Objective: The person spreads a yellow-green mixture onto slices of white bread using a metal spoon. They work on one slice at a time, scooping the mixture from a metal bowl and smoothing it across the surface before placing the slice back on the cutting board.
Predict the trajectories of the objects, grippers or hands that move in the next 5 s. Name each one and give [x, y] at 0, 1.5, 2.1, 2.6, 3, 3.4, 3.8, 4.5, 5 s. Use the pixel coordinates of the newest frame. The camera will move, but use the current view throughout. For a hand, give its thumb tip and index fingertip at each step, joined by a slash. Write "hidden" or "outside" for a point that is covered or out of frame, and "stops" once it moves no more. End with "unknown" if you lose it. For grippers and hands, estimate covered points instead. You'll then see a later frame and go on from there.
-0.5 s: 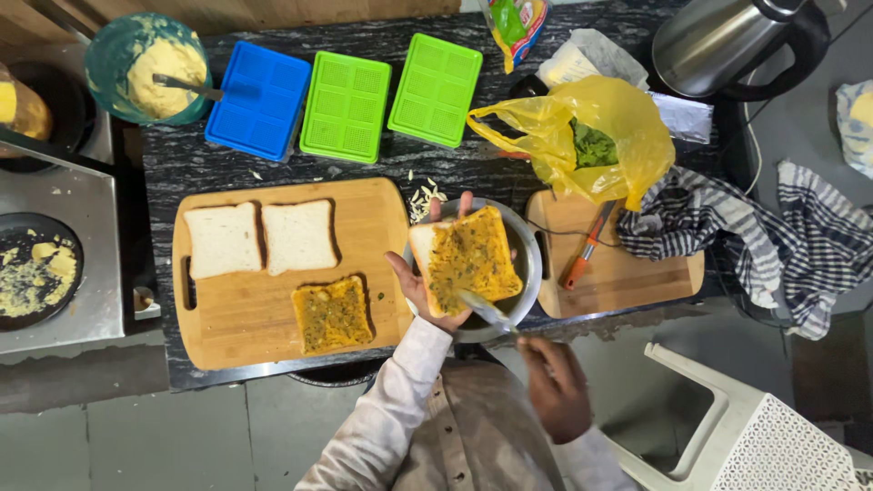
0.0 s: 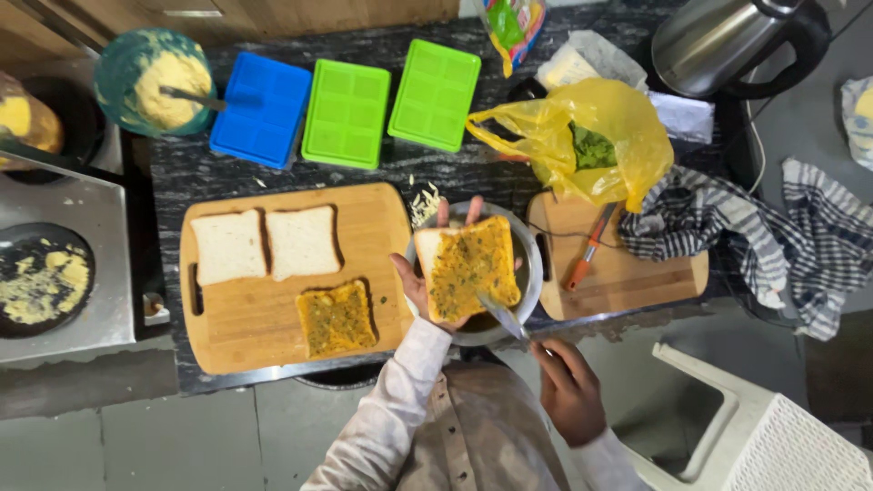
bread slice with yellow-green spread: [468, 267] [481, 251] [461, 241] [463, 233] [465, 244] [465, 248] [464, 247] [467, 252] [463, 247]
metal butter knife: [513, 325] [500, 290] [493, 309] [478, 299] [515, 302] [503, 291] [520, 310] [490, 294] [469, 297]
left hand: [386, 260]/[443, 209] [425, 250]/[468, 225] [408, 251]/[444, 224] [410, 249]/[451, 218] [395, 249]/[451, 215] [391, 244]/[458, 219] [391, 246]/[450, 215] [405, 245]/[447, 214] [425, 261]/[431, 222]
right hand: [541, 363]/[536, 348] [536, 327]/[525, 307] [529, 357]/[517, 331] [507, 345]/[496, 319] [551, 340]/[544, 322] [541, 317]/[527, 299] [568, 342]/[555, 323] [518, 333]/[510, 312] [487, 336]/[486, 318]

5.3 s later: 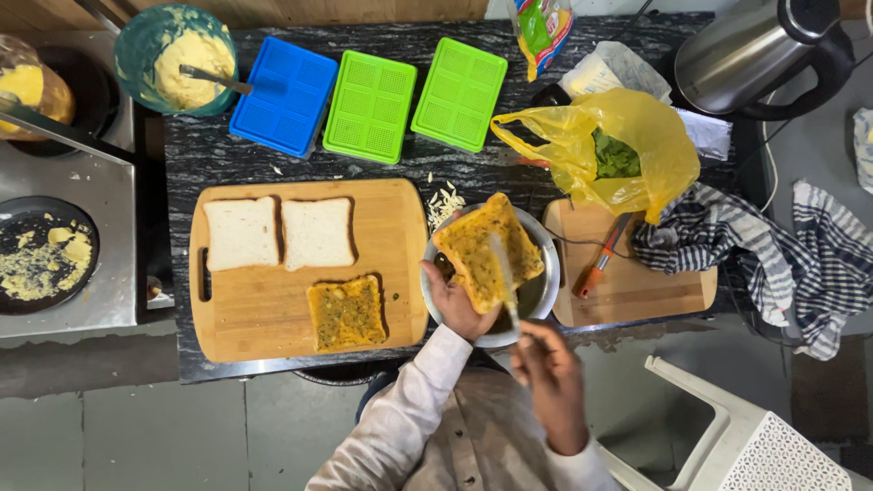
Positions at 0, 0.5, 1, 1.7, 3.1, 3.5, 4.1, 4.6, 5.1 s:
bread slice with yellow-green spread: [487, 251] [484, 243] [483, 246] [471, 260] [477, 274] [479, 277] [480, 284] [479, 287] [481, 291]
metal butter knife: [509, 291] [533, 331] [492, 335] [519, 321] [513, 320] [516, 307] [534, 292] [521, 307] [533, 277]
left hand: [419, 261]/[455, 218] [404, 255]/[455, 209] [403, 261]/[451, 212] [391, 269]/[444, 229] [398, 272]/[455, 231] [398, 275]/[460, 233] [399, 278]/[466, 240] [398, 277]/[463, 243] [396, 278]/[468, 246]
right hand: [522, 336]/[514, 323] [560, 369]/[553, 352] [518, 377]/[512, 353] [546, 359]/[540, 341] [545, 343]/[540, 326] [548, 335]/[541, 319] [563, 317]/[560, 304] [549, 326]/[546, 314] [565, 301]/[559, 291]

